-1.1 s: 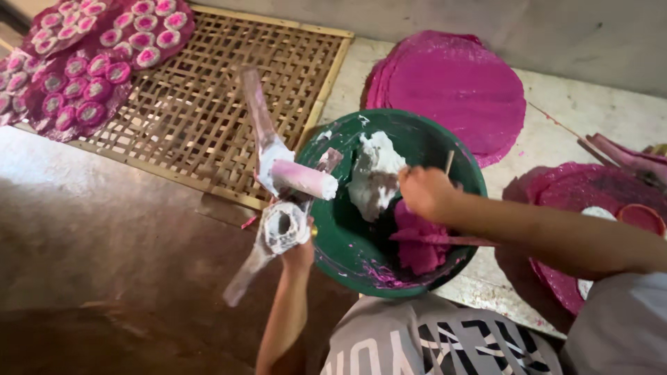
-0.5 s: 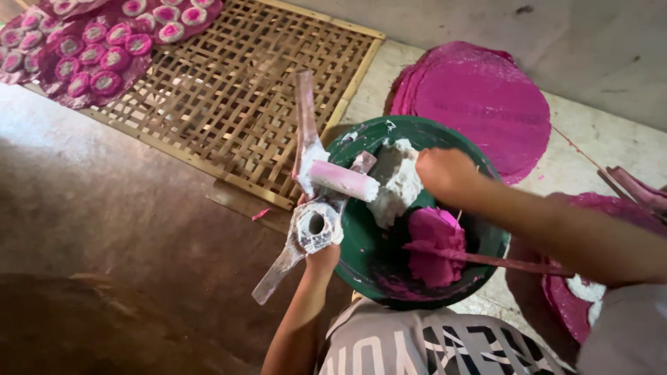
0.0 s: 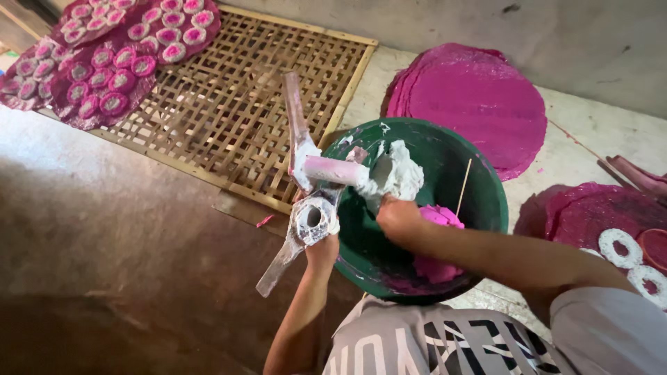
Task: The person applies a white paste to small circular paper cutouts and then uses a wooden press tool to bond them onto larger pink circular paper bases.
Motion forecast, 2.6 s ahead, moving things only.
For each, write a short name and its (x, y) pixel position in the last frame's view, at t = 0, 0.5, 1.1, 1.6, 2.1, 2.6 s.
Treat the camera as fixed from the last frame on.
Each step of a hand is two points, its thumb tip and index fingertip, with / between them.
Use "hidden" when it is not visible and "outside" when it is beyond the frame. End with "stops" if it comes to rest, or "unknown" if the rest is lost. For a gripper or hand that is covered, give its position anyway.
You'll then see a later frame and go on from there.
wooden press tool with plunger: (312, 195) (335, 193) (354, 207) (348, 206) (355, 204) (329, 174)
spatula coated in white paste: (377, 200) (435, 206) (399, 231) (381, 232) (367, 224) (372, 195)
left hand: (334, 211)/(326, 197) (344, 192)/(329, 167) (370, 230)/(357, 197) (358, 216)/(344, 194) (367, 213)/(363, 184) (339, 181)/(318, 158)
right hand: (397, 225)/(395, 213) (469, 211)/(450, 210) (459, 253)/(433, 229) (428, 250)/(419, 237) (391, 241)/(389, 228) (405, 225)/(386, 187)

